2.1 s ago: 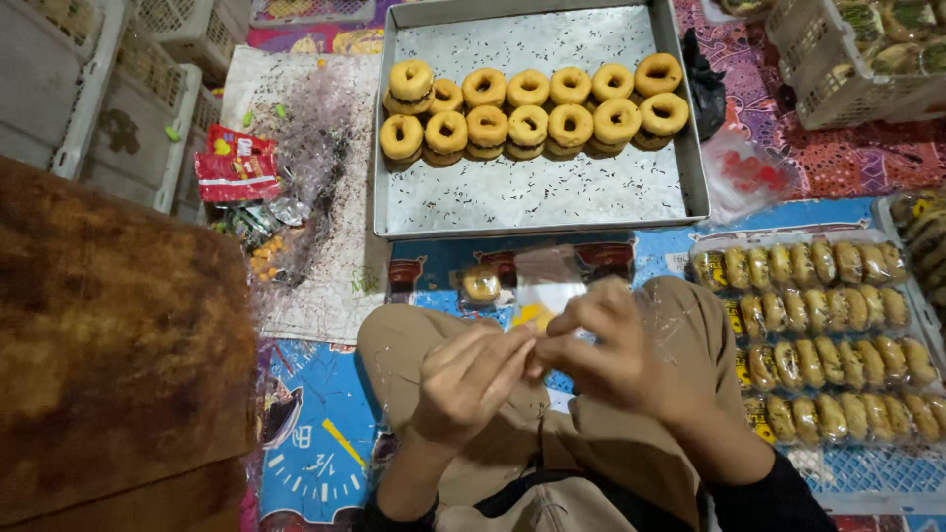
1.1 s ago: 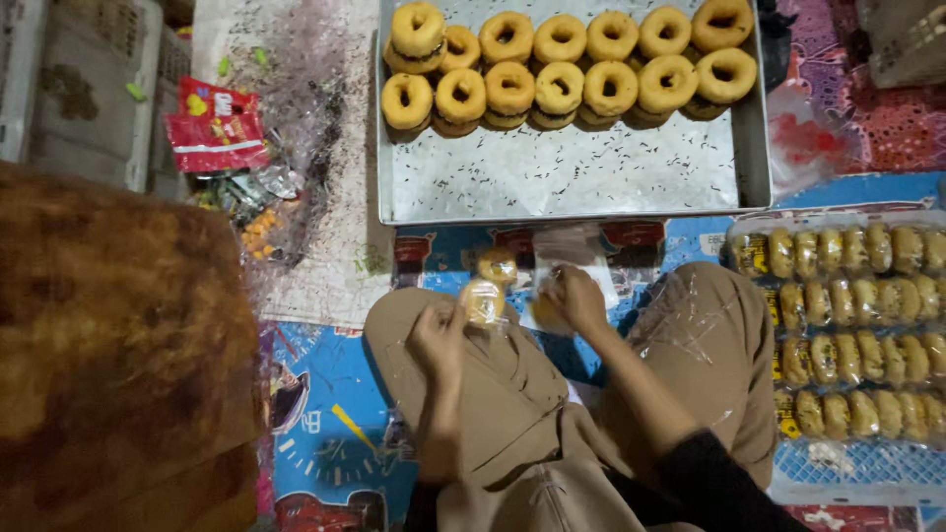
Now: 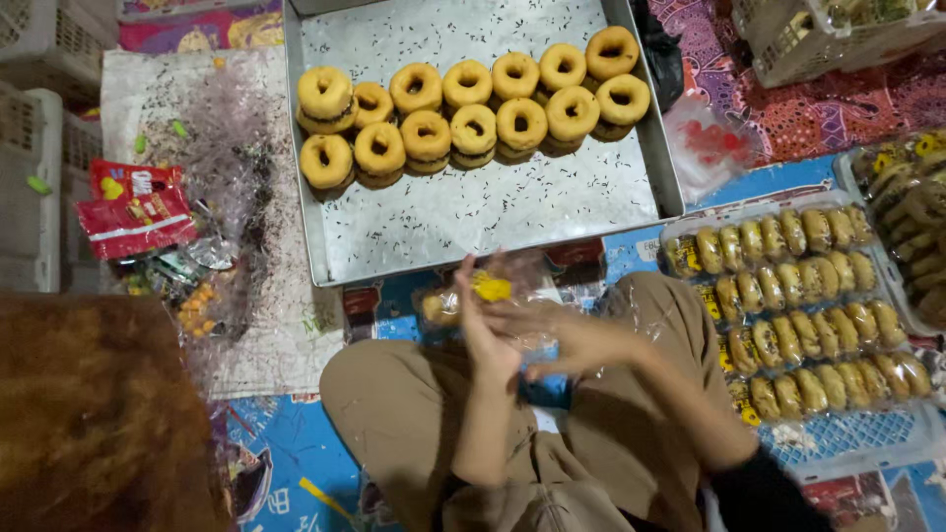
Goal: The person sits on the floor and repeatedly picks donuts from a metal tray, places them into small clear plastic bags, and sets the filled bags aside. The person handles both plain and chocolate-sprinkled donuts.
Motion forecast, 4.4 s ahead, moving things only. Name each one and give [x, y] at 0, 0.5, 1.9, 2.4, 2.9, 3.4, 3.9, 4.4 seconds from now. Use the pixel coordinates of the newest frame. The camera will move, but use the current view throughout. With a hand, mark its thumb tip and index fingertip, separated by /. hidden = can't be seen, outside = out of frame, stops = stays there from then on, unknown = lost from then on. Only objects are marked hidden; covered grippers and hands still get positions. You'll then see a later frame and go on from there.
chocolate-sprinkled donut: [622, 99] [612, 109] [496, 403] [421, 442] [413, 421] [461, 309] [438, 350] [878, 430]
clear plastic bag with yellow label: [495, 285] [413, 293] [496, 401] [421, 443] [412, 421] [461, 309] hidden hidden
left hand: [463, 312]/[448, 276] [378, 292]/[399, 279] [500, 445]/[485, 444] [381, 406]/[384, 395] [386, 426]/[382, 436] [423, 295]/[415, 305] [412, 339]/[431, 321] [528, 343]/[557, 326]
right hand: [541, 339]/[524, 296] [594, 150]/[620, 92] [518, 436]/[503, 422] [536, 348]/[520, 321] [479, 433]/[490, 428] [479, 291]/[493, 292] [440, 373]/[450, 320] [840, 420]/[906, 411]

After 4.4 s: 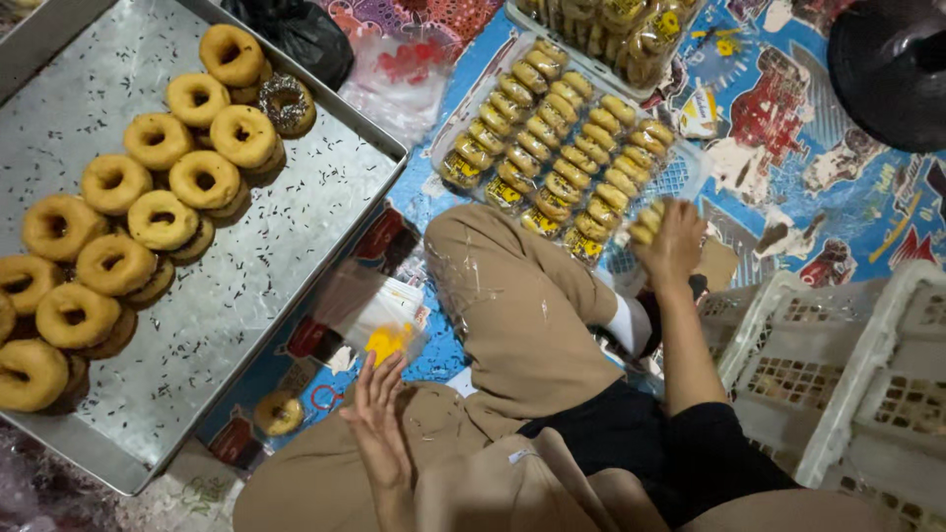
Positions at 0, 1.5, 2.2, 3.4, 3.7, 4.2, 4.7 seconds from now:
chocolate-sprinkled donut: [650, 223] [625, 270] stops
chocolate-sprinkled donut: [242, 136] [242, 136] [242, 136] [247, 449] [327, 450] outside outside
clear plastic bag with yellow label: hidden [352, 341] [270, 400] [214, 525] [314, 494] outside outside
left hand: [341, 412]/[372, 352] [334, 388]/[290, 388] [258, 441]/[228, 422] outside/[188, 454] [288, 489]/[274, 447] outside outside
right hand: [627, 233]/[656, 197] [359, 353]/[350, 330] [346, 418]/[293, 389] [303, 477]/[272, 437] [339, 519]/[292, 500] outside [338, 461]/[312, 442]

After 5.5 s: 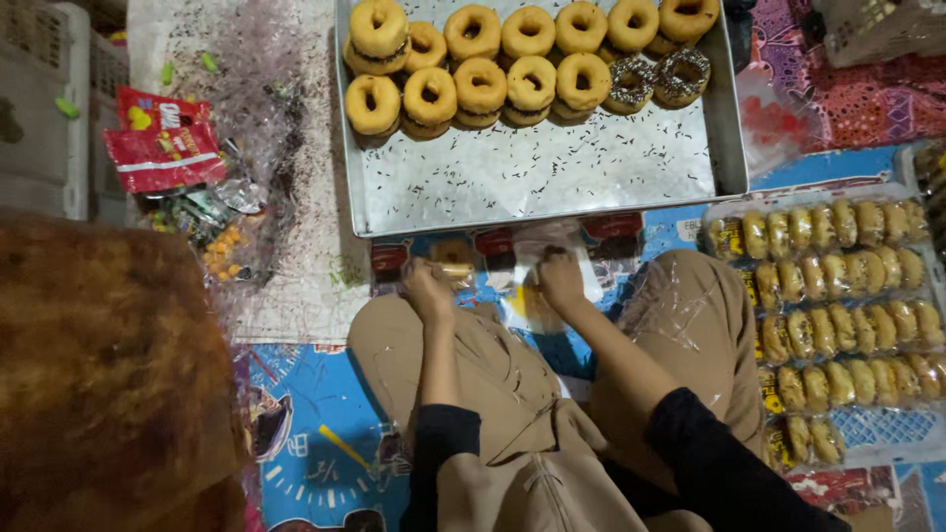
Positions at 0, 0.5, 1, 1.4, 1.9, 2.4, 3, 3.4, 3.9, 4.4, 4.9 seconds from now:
chocolate-sprinkled donut: [582, 81] [582, 81] [583, 63] [585, 230] [509, 318] [593, 427] [600, 421] [542, 424] [541, 465] [408, 327] [422, 347]
clear plastic bag with yellow label: [544, 273] [599, 254] [439, 261] [461, 247] [498, 303] [571, 388] [572, 376] [528, 372] [522, 401] [408, 313] [425, 340]
left hand: [438, 261]/[429, 264] [623, 313]/[622, 285] [401, 254]/[411, 245] [420, 249]/[437, 229] [497, 317]/[489, 243] [530, 351]/[542, 329] [562, 434]/[565, 429] [533, 420]/[532, 421] [529, 431]/[525, 426] [391, 332]/[390, 329] [396, 335]/[395, 338]
right hand: [541, 278]/[546, 267] [587, 311]/[587, 271] [564, 59]/[614, 52] [586, 240]/[649, 167] [554, 332]/[601, 278] [589, 390]/[563, 343] [594, 372]/[594, 362] [612, 367]/[612, 356] [577, 343]/[569, 326] [470, 303]/[469, 305] [459, 316]/[458, 326]

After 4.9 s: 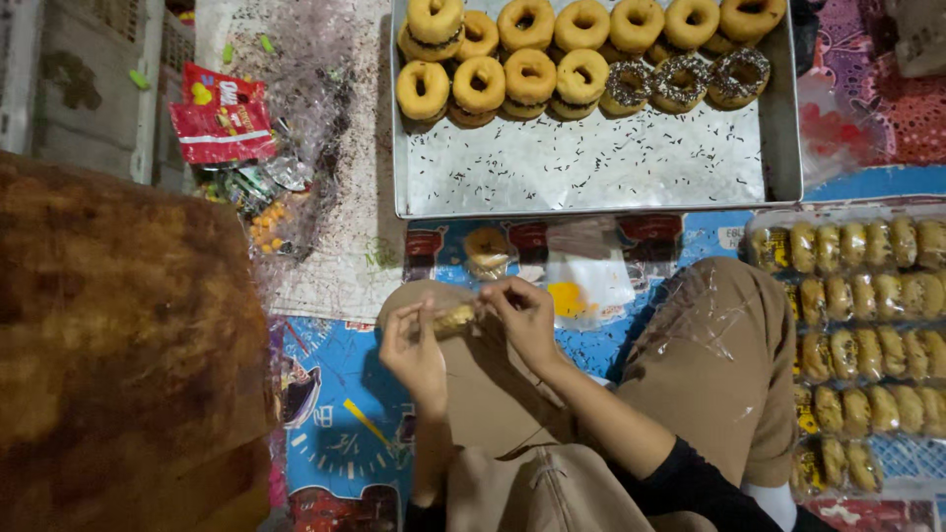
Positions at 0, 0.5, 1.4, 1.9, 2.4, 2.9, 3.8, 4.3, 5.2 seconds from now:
bagged donut: hidden hidden [526, 352] [929, 483] hidden hidden hidden hidden hidden
chocolate-sprinkled donut: [486, 247] [511, 285] [568, 372] outside outside [927, 479] hidden hidden hidden
chocolate-sprinkled donut: [455, 318] [486, 235] [572, 392] outside outside outside hidden hidden hidden
chocolate-sprinkled donut: [581, 75] [581, 75] [581, 75] [581, 75] [581, 75] [581, 75] [592, 78] [581, 262] [564, 358]
clear plastic bag with yellow label: hidden hidden hidden hidden hidden [582, 280] [430, 253] [484, 243] [566, 351]
left hand: [429, 310]/[427, 313] [473, 252]/[460, 254] [551, 417]/[483, 324] [632, 351]/[605, 291] [583, 349]/[562, 306] [490, 365]/[476, 336] [403, 242]/[419, 235] [443, 240]/[459, 219] [541, 306]/[552, 279]
right hand: [489, 298]/[488, 309] [494, 243]/[510, 242] [534, 414]/[526, 337] [932, 480]/outside [930, 418]/outside [572, 288]/[583, 271] [551, 162]/[530, 113] [583, 280]/[648, 190] [610, 357]/[608, 309]

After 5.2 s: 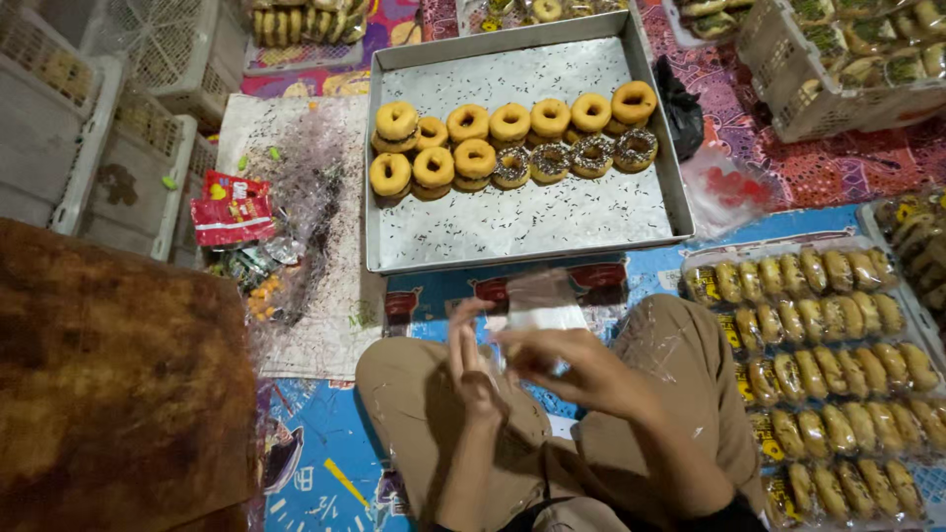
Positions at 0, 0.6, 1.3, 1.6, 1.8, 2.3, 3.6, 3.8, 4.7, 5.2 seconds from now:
chocolate-sprinkled donut: [495, 369] [503, 377] [413, 385] [444, 327] [457, 296] [464, 302] stops
chocolate-sprinkled donut: [475, 158] [475, 158] [475, 158] [475, 158] [475, 158] [475, 158] [455, 316] [442, 306] [510, 349] [433, 381]
clear plastic bag with yellow label: [495, 362] [504, 378] [417, 389] [447, 331] hidden hidden hidden hidden hidden hidden
clear plastic bag with yellow label: hidden hidden hidden hidden [537, 321] [530, 333] [438, 309] [442, 306] [514, 348] [437, 382]
left hand: [474, 327]/[485, 308] [498, 380]/[495, 366] [401, 381]/[394, 402] [425, 337]/[420, 341] [472, 305]/[463, 291] [556, 325]/[559, 323] [413, 312]/[422, 282] [448, 316]/[441, 262] [505, 374]/[496, 366] [416, 328]/[412, 334]
right hand: [530, 363]/[516, 317] [530, 376]/[526, 361] [475, 372]/[479, 387] [537, 332]/[550, 322] [532, 331]/[537, 323] [560, 358]/[548, 344] [482, 355]/[504, 282] [497, 329]/[524, 278] [525, 383]/[522, 365] [534, 361]/[521, 329]

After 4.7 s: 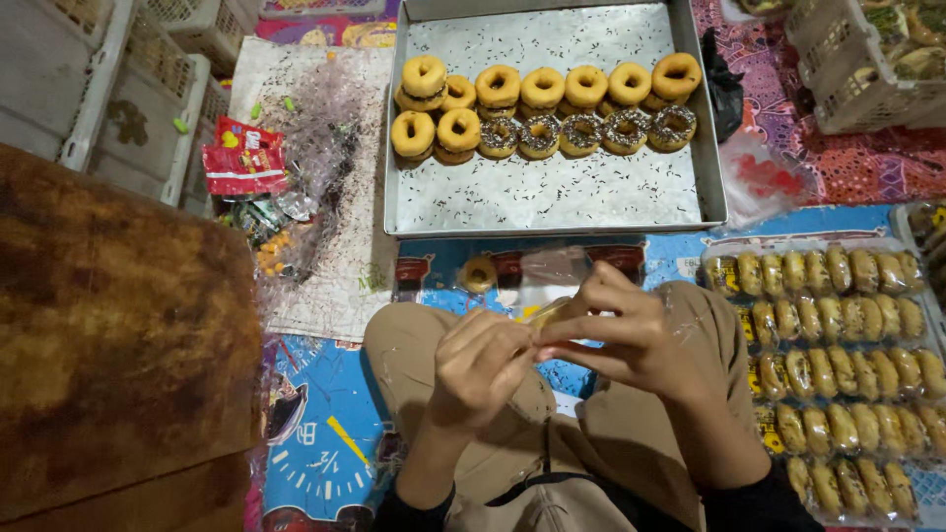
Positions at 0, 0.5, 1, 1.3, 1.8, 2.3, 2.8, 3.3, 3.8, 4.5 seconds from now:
chocolate-sprinkled donut: [547, 318] [459, 344] [450, 345] [475, 269] [479, 264] hidden hidden hidden hidden hidden
chocolate-sprinkled donut: [458, 130] [458, 130] [458, 130] [458, 130] [458, 130] [454, 115] [471, 256] [455, 279] [466, 288] [498, 262]
clear plastic bag with yellow label: [547, 318] [460, 347] [451, 351] hidden hidden hidden hidden hidden hidden hidden
clear plastic bag with yellow label: hidden hidden hidden [550, 297] [541, 298] [395, 284] [426, 259] [410, 265] [409, 282] [425, 269]
left hand: [537, 343]/[529, 335] [442, 290]/[437, 296] [440, 349]/[430, 365] [468, 278]/[461, 279] [564, 301]/[569, 293] [363, 283]/[374, 273] [393, 265]/[423, 235] [424, 287]/[410, 234] [439, 353]/[430, 231] [398, 282]/[396, 248]
right hand: [554, 355]/[553, 336] [553, 335]/[541, 302] [498, 353]/[500, 361] [544, 307]/[553, 289] [564, 328]/[554, 308] [436, 138]/[471, 111] [497, 281]/[536, 217] [489, 311]/[530, 248] [500, 314]/[501, 293] [520, 293]/[519, 284]

